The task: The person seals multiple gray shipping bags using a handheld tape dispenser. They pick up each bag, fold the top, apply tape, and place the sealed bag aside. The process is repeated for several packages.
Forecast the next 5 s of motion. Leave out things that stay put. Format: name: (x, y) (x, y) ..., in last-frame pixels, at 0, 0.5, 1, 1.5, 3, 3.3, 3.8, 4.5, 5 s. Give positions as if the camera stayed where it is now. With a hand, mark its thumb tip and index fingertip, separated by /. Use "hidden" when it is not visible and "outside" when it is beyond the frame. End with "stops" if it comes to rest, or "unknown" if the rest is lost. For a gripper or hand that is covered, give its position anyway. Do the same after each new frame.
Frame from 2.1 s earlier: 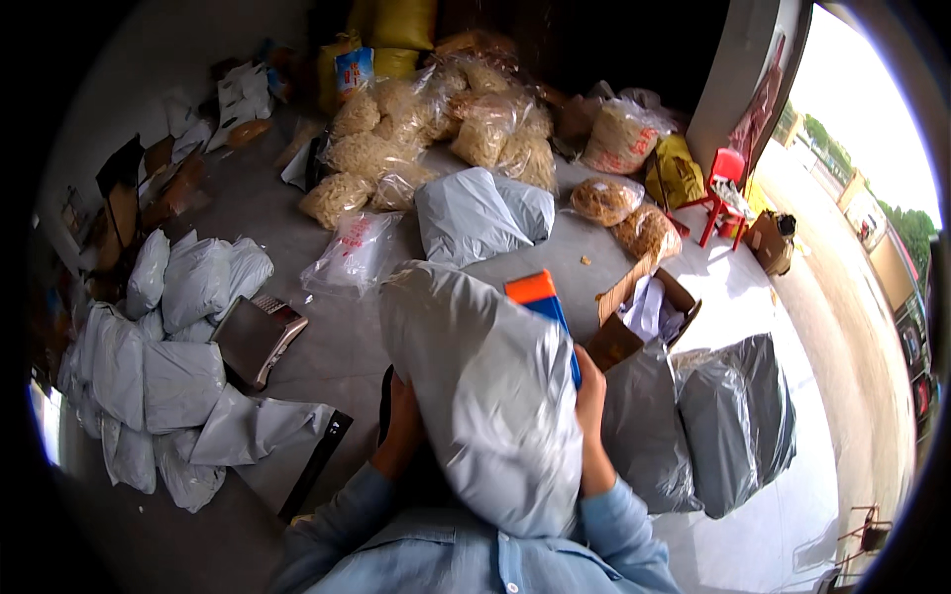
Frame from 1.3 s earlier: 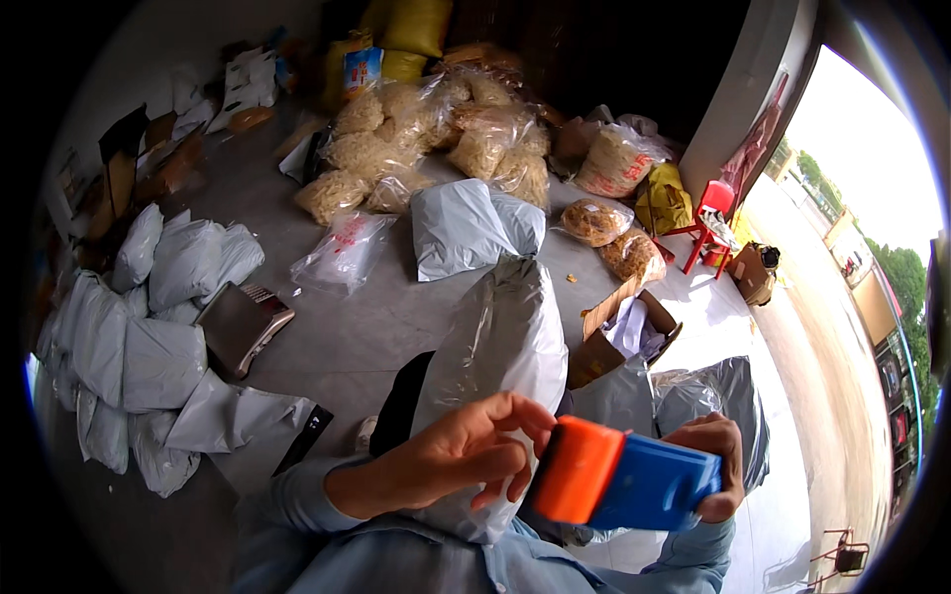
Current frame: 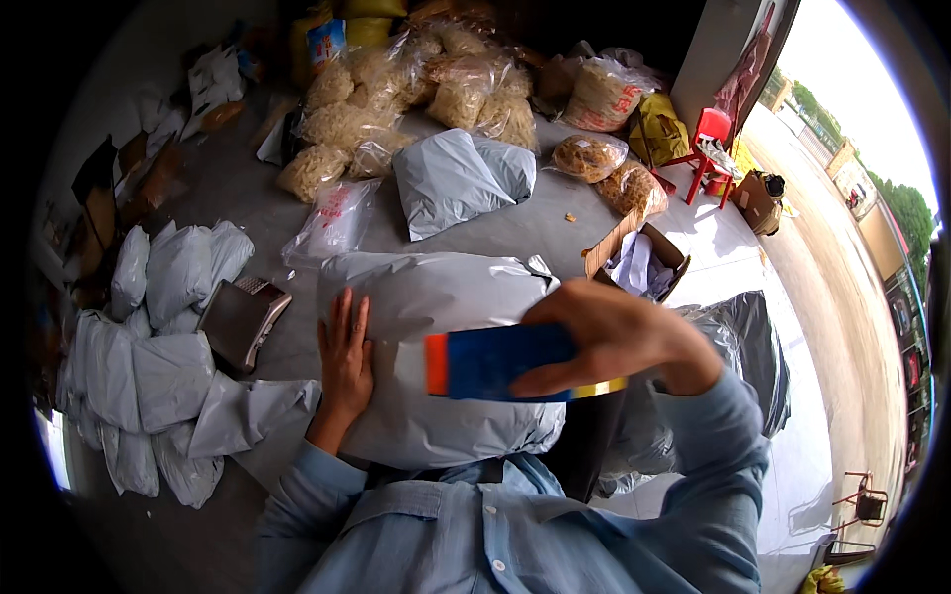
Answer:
blue and orange tape dispenser: (513, 364) (583, 366) (501, 335) (611, 374) (647, 388) (684, 420) (747, 467) (745, 444) (814, 355)
large gray shipping bag: (438, 356) (448, 335) (502, 377) (493, 363) (513, 359) (561, 370) (677, 385) (753, 381) (766, 343)
left hand: (370, 340)/(363, 297) (359, 323)/(367, 308) (326, 329)/(360, 288) (402, 398)/(386, 331) (355, 352)/(374, 340) (414, 363)/(424, 322) (576, 398)/(582, 331) (667, 385)/(707, 370) (635, 346)/(667, 305)
right hand: (540, 383)/(562, 357) (624, 358)/(608, 338) (473, 327)/(503, 315) (624, 394)/(640, 385) (648, 394)/(646, 394) (680, 433)/(679, 427) (741, 476)/(743, 474) (717, 431)/(735, 446) (794, 342)/(812, 354)

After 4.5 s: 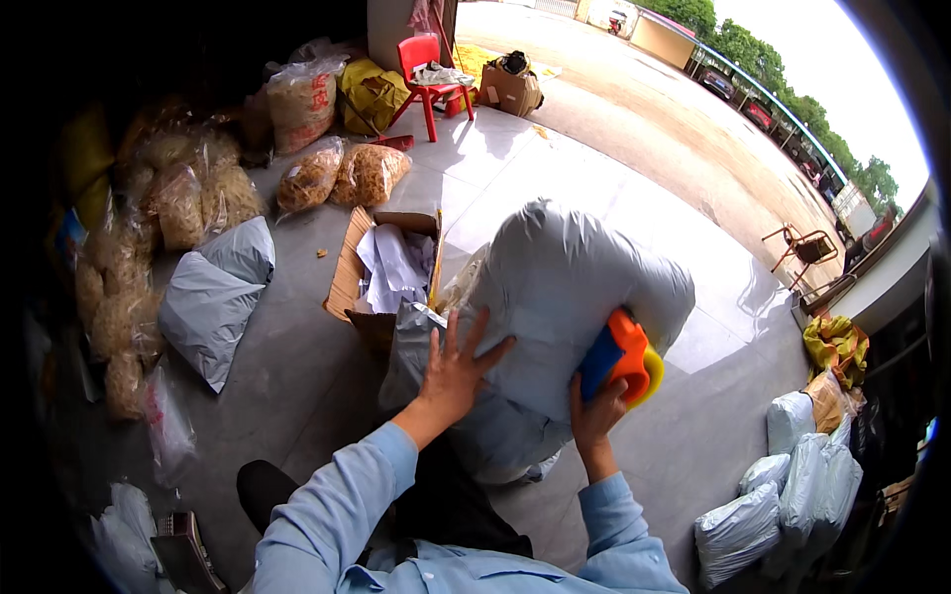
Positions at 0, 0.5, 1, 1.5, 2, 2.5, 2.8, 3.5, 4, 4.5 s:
blue and orange tape dispenser: (621, 361) (638, 204) (598, 302) (598, 363) (534, 345) (390, 349) (281, 376) (231, 390) (242, 347) (219, 322)
large gray shipping bag: (572, 309) (567, 239) (544, 262) (552, 309) stops
small wooden stool: hidden hidden hidden hidden outside outside outside outside (443, 543) (380, 522)
left hand: (482, 380)/(509, 338) (405, 390)/(395, 332) (313, 472)/(280, 431) (254, 490)/(215, 456) (220, 522)/(219, 511) (207, 563)/(214, 561) (219, 581)/(228, 567) (298, 527)/(300, 522) (440, 568)/(442, 572) (375, 544)/(378, 546)
right hand: (578, 373)/(611, 373) (604, 209)/(635, 204) (556, 317)/(592, 316) (560, 389)/(594, 377) (512, 385)/(535, 353) (399, 394)/(396, 343) (300, 422)/(294, 365) (227, 409)/(244, 384) (235, 362)/(253, 345) (214, 334)/(230, 324)

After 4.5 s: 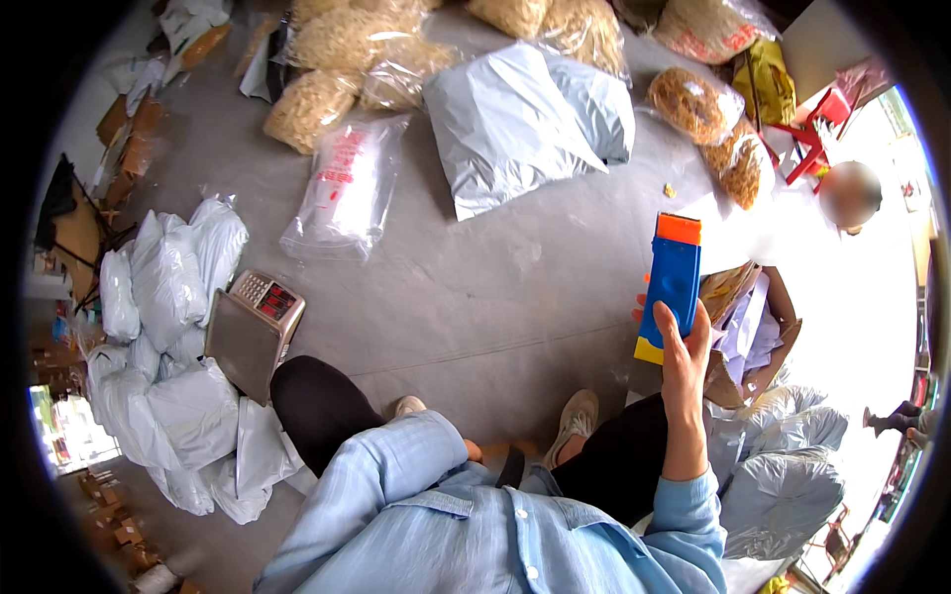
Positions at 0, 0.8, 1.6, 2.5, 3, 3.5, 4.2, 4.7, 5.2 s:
blue and orange tape dispenser: (670, 285) (632, 313) (522, 495) (667, 259) (669, 240) (651, 239) (655, 251) (646, 291) (547, 397)
large gray shipping bag: (508, 129) (508, 129) (508, 129) (508, 129) (505, 119) (485, 214) (471, 272) (451, 316) (418, 381)
small wooden stool: (505, 453) hidden hidden (468, 441) (468, 441) (468, 441) (468, 441) hidden hidden
left hand: (493, 477)/(487, 471) (508, 433)/(509, 422) (430, 416)/(444, 394) (455, 225)/(444, 223) (468, 207)/(469, 210) (443, 341)/(444, 342) (515, 206)/(496, 208) (448, 318)/(447, 319) (436, 405)/(446, 402)
right hand: (666, 306)/(670, 291) (612, 347)/(631, 316) (497, 545)/(532, 500) (683, 280)/(693, 276) (685, 256)/(695, 256) (666, 257)/(677, 256) (671, 272)/(677, 268) (659, 306)/(653, 289) (573, 425)/(565, 385)

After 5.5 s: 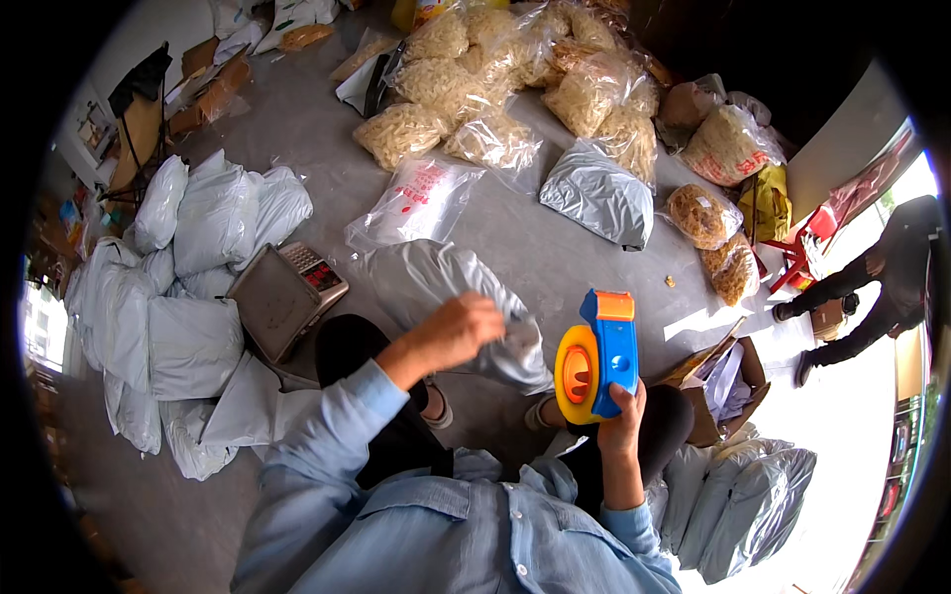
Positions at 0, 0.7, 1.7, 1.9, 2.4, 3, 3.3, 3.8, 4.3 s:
blue and orange tape dispenser: (599, 358) (529, 376) (530, 435) (527, 434) (552, 404) (538, 416) (496, 338) (511, 389) (706, 439)
large gray shipping bag: (458, 304) (458, 304) (463, 379) (460, 366) (473, 345) (470, 337) (453, 309) (453, 309) (600, 381)
left hand: (487, 335)/(495, 337) (469, 312)/(490, 336) (421, 319)/(425, 323) (418, 296)/(419, 288) (494, 414)/(505, 350) (492, 393)/(515, 367) (429, 296)/(449, 274) (422, 284)/(439, 267) (437, 230)/(511, 174)
right hand: (618, 388)/(608, 362) (557, 396)/(540, 382) (544, 451)/(546, 442) (539, 449)/(542, 443) (561, 410)/(552, 413) (538, 407)/(541, 415) (497, 333)/(500, 343) (510, 390)/(517, 397) (733, 470)/(733, 431)

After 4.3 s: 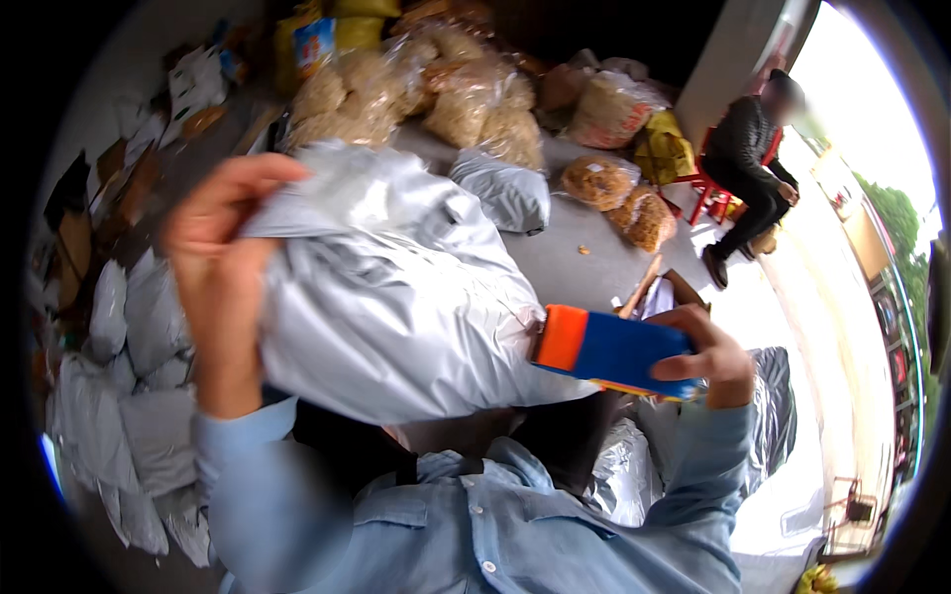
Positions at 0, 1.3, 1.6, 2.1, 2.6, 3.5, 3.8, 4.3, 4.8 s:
blue and orange tape dispenser: (617, 353) (608, 348) (673, 286) (521, 409) (790, 412) (739, 340) (632, 363) (640, 453) (648, 392)
large gray shipping bag: (404, 290) (440, 332) (429, 323) (400, 308) (563, 290) (482, 350) (488, 377) (502, 398) (422, 342)
left hand: (275, 225)/(297, 174) (506, 336)/(491, 237) (458, 268)/(443, 202) (357, 229)/(391, 188) (236, 44)/outside (294, 282)/(303, 266) (497, 321)/(518, 240) (484, 347)/(510, 315) (541, 469)/(562, 431)
right hand: (657, 371)/(647, 338) (664, 352)/(644, 325) (772, 291)/(697, 248) (544, 427)/(530, 406) (824, 438)/(813, 381) (770, 300)/(747, 282) (682, 332)/(647, 318) (667, 450)/(659, 435) (648, 405)/(663, 391)

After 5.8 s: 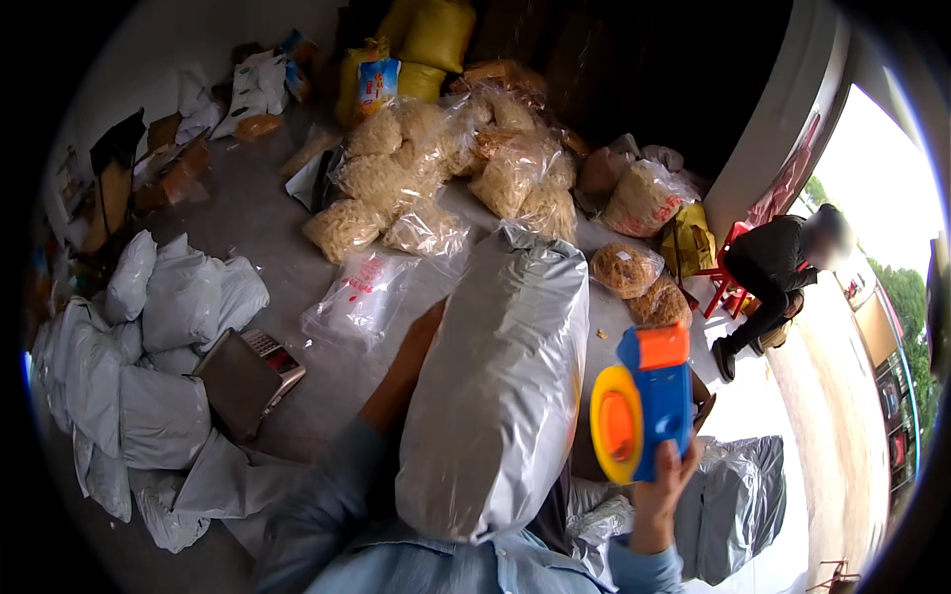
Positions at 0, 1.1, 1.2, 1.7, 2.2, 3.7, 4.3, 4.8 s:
blue and orange tape dispenser: (645, 404) (602, 423) (580, 419) (524, 403) (572, 437) (624, 433) (570, 412) (737, 565)
large gray shipping bag: (495, 383) (453, 389) (438, 389) (420, 408) (427, 403) (425, 408) (438, 403) (656, 500)
left hand: (433, 295)/(448, 289) (391, 385)/(377, 344) (352, 374)/(344, 334) (373, 393)/(374, 346) (340, 357)/(363, 349) (503, 472)/(511, 429) (277, 378)/(263, 358) (614, 460)/(608, 414)
right hand: (658, 448)/(674, 414) (628, 429)/(626, 402) (606, 429)/(603, 398) (559, 404)/(564, 389) (604, 438)/(595, 419) (615, 448)/(645, 429) (564, 433)/(580, 428) (729, 562)/(732, 567)

